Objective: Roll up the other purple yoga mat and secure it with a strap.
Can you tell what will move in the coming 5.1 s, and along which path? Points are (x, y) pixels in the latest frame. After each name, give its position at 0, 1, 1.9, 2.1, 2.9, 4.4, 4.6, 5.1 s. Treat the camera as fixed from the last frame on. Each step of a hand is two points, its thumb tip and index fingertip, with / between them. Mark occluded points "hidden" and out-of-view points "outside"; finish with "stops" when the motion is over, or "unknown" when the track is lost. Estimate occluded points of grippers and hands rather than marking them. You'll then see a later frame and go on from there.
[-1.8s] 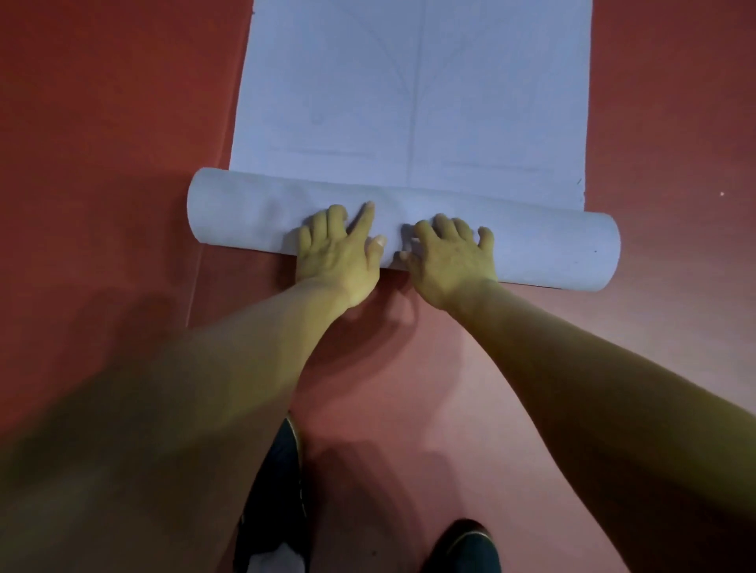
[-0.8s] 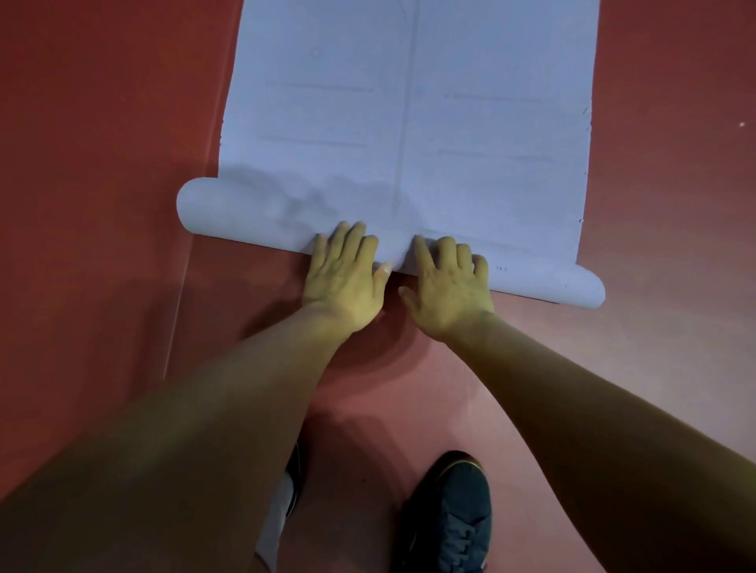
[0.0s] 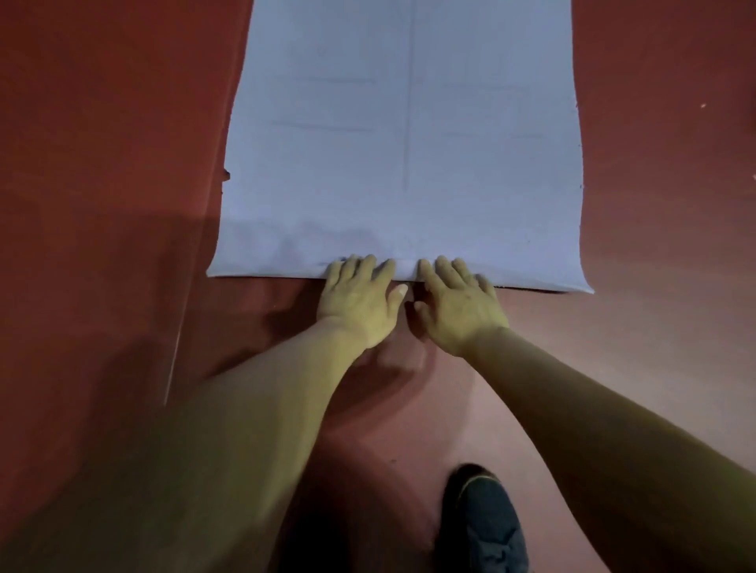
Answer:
purple yoga mat: (404, 144) (407, 139) (407, 148) (406, 146) (404, 146) (403, 131) stops
left hand: (399, 284)/(387, 258) (396, 277)/(383, 267) (398, 277)/(390, 274) (399, 272)/(389, 271) (395, 274)/(384, 266) (394, 259)/(380, 253) (394, 255)/(379, 249) (393, 264)/(383, 247)
right hand: (418, 300)/(425, 260) (415, 275)/(422, 268) (416, 286)/(423, 282) (415, 285)/(421, 280) (414, 278)/(421, 265) (420, 271)/(429, 254) (419, 274)/(425, 260) (413, 274)/(423, 252)

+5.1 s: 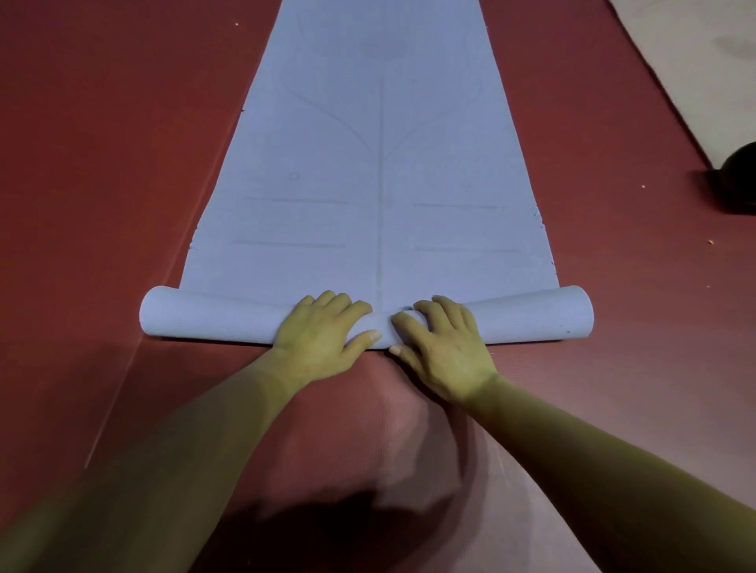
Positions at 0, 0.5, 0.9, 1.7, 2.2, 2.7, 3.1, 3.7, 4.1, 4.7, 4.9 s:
left hand: (371, 331)/(360, 315) (373, 321)/(366, 309) (375, 318)/(371, 305) (371, 310)/(360, 307) (377, 311)/(373, 301) (374, 319)/(364, 295) (375, 321)/(363, 303) (377, 321)/(370, 305) (370, 339)/(363, 308) (373, 313)/(369, 286) (377, 316)/(367, 293)
right hand: (394, 341)/(404, 317) (396, 333)/(410, 308) (393, 339)/(408, 314) (395, 326)/(402, 293) (398, 333)/(402, 306) (395, 335)/(403, 304) (397, 324)/(409, 302) (395, 351)/(403, 317) (396, 331)/(403, 306) (394, 322)/(401, 292) (393, 312)/(402, 286)

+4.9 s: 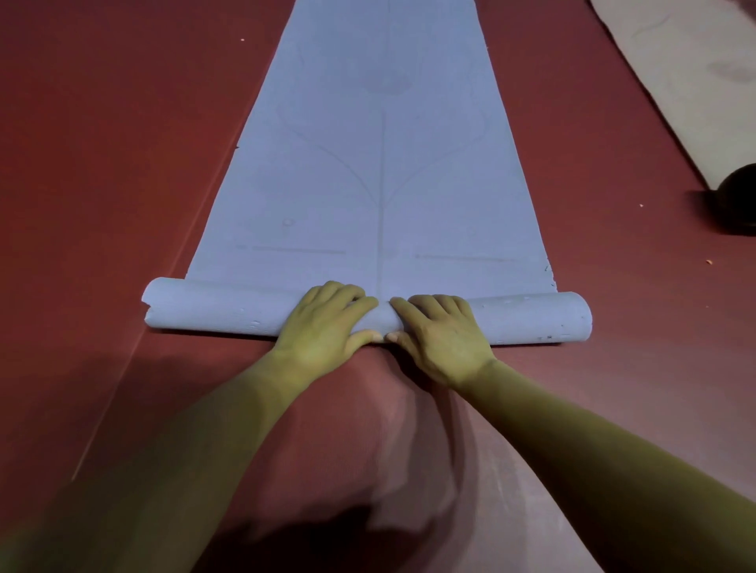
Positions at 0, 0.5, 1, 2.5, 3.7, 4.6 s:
purple yoga mat: (378, 197) (378, 191) (376, 187) (390, 143) (390, 123) (388, 108)
left hand: (376, 331)/(366, 308) (378, 302)/(371, 283) (374, 296)/(368, 277) (372, 249)/(375, 235) (377, 235)/(374, 218) (375, 196)/(373, 191)
right hand: (392, 328)/(401, 301) (391, 323)/(406, 289) (395, 296)/(407, 269) (395, 247)/(404, 229) (393, 228)/(407, 209) (394, 224)/(409, 191)

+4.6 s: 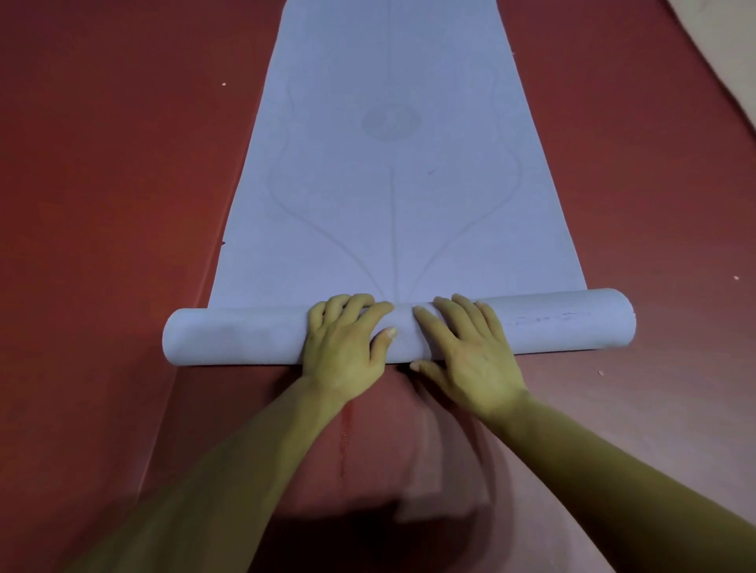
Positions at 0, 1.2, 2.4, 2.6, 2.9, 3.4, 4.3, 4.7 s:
purple yoga mat: (396, 207) (391, 178) (396, 149) (395, 152) (392, 145) (400, 135) (396, 107) (396, 98)
left hand: (388, 328)/(385, 309) (394, 287)/(388, 273) (395, 245)/(383, 235) (396, 261)/(382, 248) (393, 238)/(382, 230) (389, 216)/(377, 209) (384, 190)/(381, 187) (384, 191)/(378, 183)
right hand: (414, 356)/(429, 308) (416, 297)/(428, 268) (417, 261)/(424, 237) (415, 257)/(422, 230) (418, 258)/(426, 229) (414, 245)/(422, 213) (405, 206)/(417, 185) (404, 190)/(416, 176)

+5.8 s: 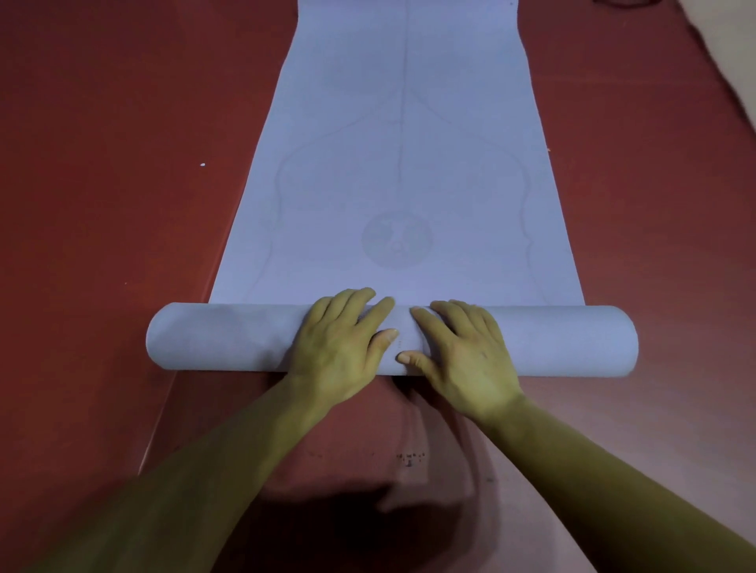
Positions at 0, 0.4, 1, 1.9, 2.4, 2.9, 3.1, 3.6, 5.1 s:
purple yoga mat: (399, 215) (395, 205) (391, 196) (381, 180) (387, 160) (390, 149) (393, 143) (398, 131) (404, 83)
left hand: (385, 327)/(381, 302) (381, 317)/(382, 297) (386, 302)/(382, 283) (385, 249)/(382, 243) (387, 242)/(380, 234) (390, 237)/(384, 221) (391, 219)/(385, 207) (396, 203)/(391, 195) (405, 165)/(398, 152)
right hand: (406, 347)/(424, 311) (404, 344)/(427, 298) (413, 322)/(428, 284) (407, 288)/(428, 246) (408, 276)/(429, 234) (410, 258)/(433, 215) (412, 254)/(433, 211) (420, 238)/(441, 198) (424, 180)/(434, 153)

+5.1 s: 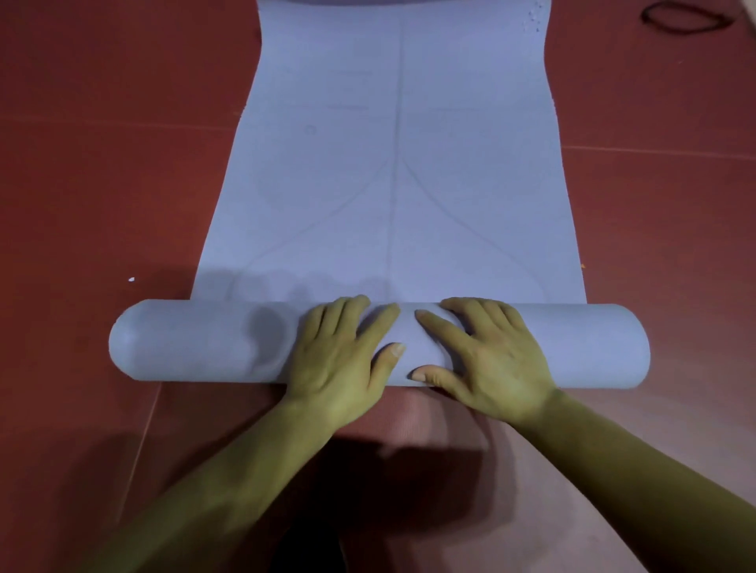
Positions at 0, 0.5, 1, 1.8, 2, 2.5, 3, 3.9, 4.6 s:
purple yoga mat: (391, 215) (381, 194) (379, 175) (375, 146) (369, 131) (367, 117) (371, 106) (379, 87) (385, 73)
left hand: (390, 341)/(383, 307) (382, 301)/(367, 277) (375, 272)/(364, 252) (374, 243)/(368, 220) (373, 218)/(368, 209) (376, 177)/(373, 171) (378, 166)/(376, 163) (368, 156)/(362, 141) (372, 130)/(370, 122)
right hand: (417, 365)/(432, 309) (413, 321)/(431, 281) (400, 305)/(423, 261) (402, 249)/(427, 209) (395, 239)/(423, 203) (401, 206)/(427, 175) (388, 195)/(417, 162) (392, 151)/(417, 133) (385, 133)/(414, 112)

